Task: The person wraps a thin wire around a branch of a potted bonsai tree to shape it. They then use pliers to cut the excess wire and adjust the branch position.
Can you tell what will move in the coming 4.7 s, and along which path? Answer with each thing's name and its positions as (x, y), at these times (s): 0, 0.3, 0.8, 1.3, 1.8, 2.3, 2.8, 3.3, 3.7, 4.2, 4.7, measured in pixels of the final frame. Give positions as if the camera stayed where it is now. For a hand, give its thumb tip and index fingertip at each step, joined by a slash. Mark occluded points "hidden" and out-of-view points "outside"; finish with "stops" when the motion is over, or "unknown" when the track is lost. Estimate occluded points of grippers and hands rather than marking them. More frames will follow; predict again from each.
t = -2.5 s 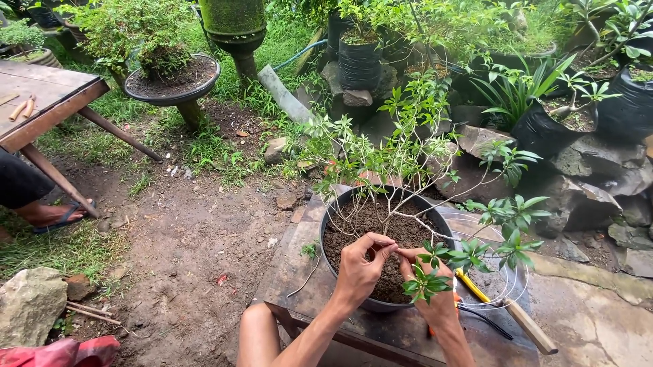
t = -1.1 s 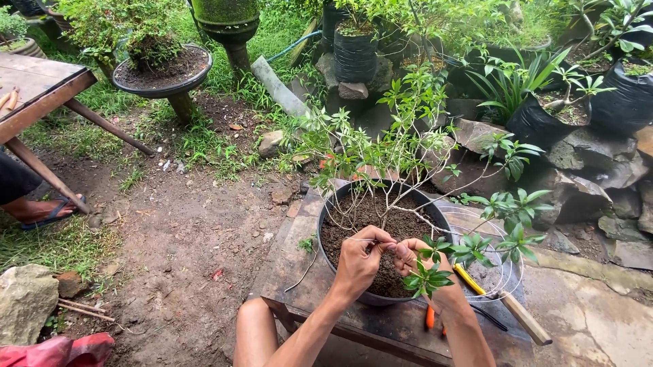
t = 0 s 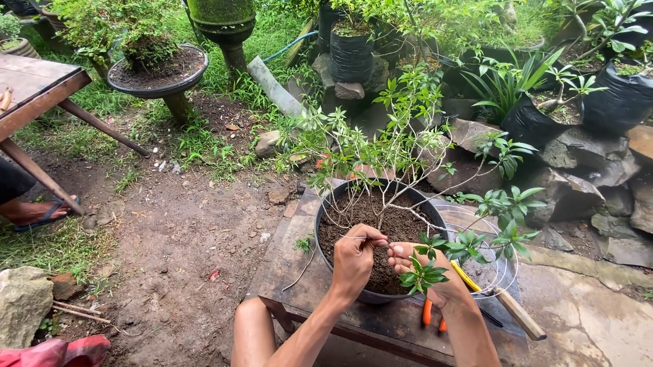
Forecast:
left hand: (372, 241)/(383, 241) (372, 241)/(382, 242) (372, 242)/(383, 243) (379, 234)/(384, 234) (383, 237)/(385, 237) (373, 241)/(377, 246) (377, 237)/(383, 234) (383, 238)/(387, 233) (379, 237)/(383, 223) (342, 242)/(333, 237) (327, 223)/(328, 207)

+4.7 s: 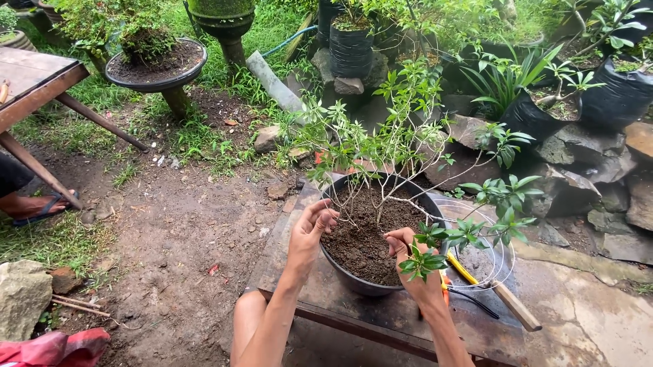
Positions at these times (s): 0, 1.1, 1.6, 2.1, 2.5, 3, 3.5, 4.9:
left hand: (327, 216)/(329, 200) (337, 224)/(335, 198) (346, 258)/(313, 245) (342, 262)/(331, 251) (342, 262)/(330, 248) (327, 244)/(326, 251) (318, 235)/(327, 224) (313, 231)/(318, 227)
right hand: (392, 241)/(384, 242) (380, 246)/(375, 243) (438, 214)/(435, 214) (421, 195)/(420, 194) (425, 193)/(422, 196) (438, 229)/(436, 236) (441, 234)/(435, 236) (425, 233)/(419, 239)

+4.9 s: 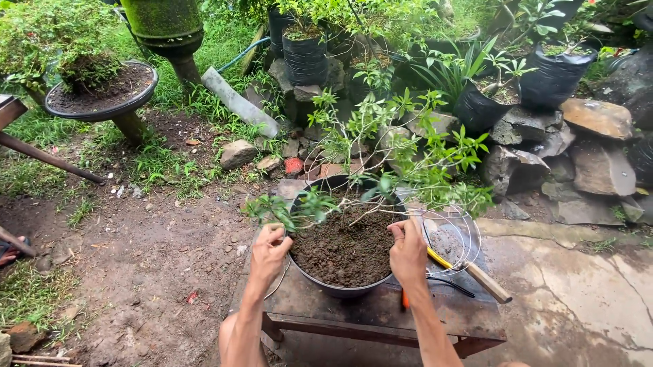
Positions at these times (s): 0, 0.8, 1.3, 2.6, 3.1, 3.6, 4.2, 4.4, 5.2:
short piece of thin wire: hidden hidden hidden (389, 271) (399, 265) (407, 256) (396, 232) stops
left hand: (287, 240)/(291, 235) (290, 227)/(283, 217) (285, 225)/(282, 226) (366, 210)/(370, 206) (369, 223)/(372, 210) (376, 222)/(378, 211) (372, 222)/(377, 212) (374, 222)/(377, 213) (379, 223)/(381, 204)
right hand: (395, 226)/(389, 232) (387, 238)/(388, 244) (384, 242)/(383, 246) (393, 279)/(392, 272) (404, 279)/(403, 268) (417, 273)/(420, 266) (417, 263)/(422, 249) (410, 260)/(415, 248) (405, 265)/(413, 257)

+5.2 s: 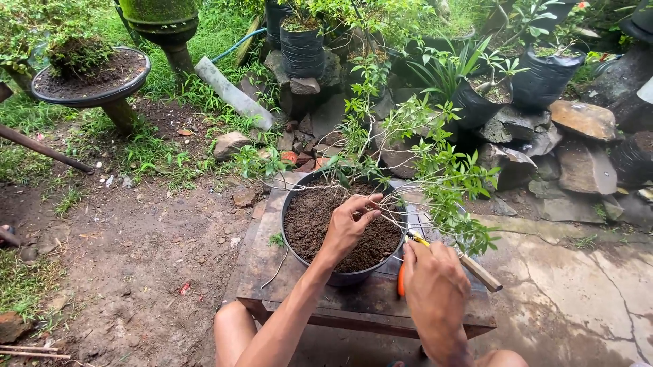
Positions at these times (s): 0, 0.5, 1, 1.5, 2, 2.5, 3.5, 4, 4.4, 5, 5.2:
yellow and black pliers: (418, 239) (418, 239) (418, 239) (418, 239) (418, 239) (418, 239) (418, 239) (418, 239) (416, 232) (421, 245) (409, 275)
short piece of thin wire: (395, 224) (391, 219) (397, 253) (395, 260) (394, 221) (393, 222) (399, 252) (402, 250) (387, 246) (347, 217) (346, 216)
left hand: (379, 213)/(381, 195) (378, 213)/(380, 200) (378, 211)/(382, 199) (385, 205)/(378, 197) (385, 202)/(377, 199) (382, 205)/(380, 208) (399, 248)/(397, 251) (399, 248)/(405, 240) (371, 241)/(375, 242) (330, 218)/(334, 213) (331, 218)/(333, 213)
right hand: (404, 254)/(412, 246) (404, 238)/(410, 249) (408, 265)/(409, 262) (392, 273)/(392, 265) (411, 221)/(395, 222) (416, 223)/(400, 223) (386, 256)/(373, 272) (405, 254)/(426, 247) (390, 255)/(419, 253) (431, 262)/(411, 254) (431, 327)/(407, 315)

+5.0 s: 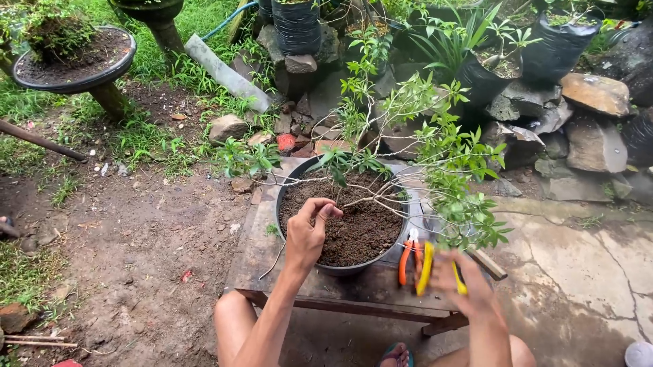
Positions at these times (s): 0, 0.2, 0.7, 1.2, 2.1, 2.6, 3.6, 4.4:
yellow and black pliers: (435, 263) (421, 296) hidden hidden hidden hidden outside (54, 281)
short piece of thin wire: (348, 207) (347, 207) (340, 206) (335, 206) (334, 207) (332, 208) (332, 208) (337, 207)
right hand: (437, 251)/(416, 243) (437, 319)/(411, 306) (349, 241)/(356, 248) (339, 226)/(350, 232) (333, 224)/(339, 235) (331, 224)/(339, 230) (332, 225)/(338, 232) (342, 232)/(339, 234)

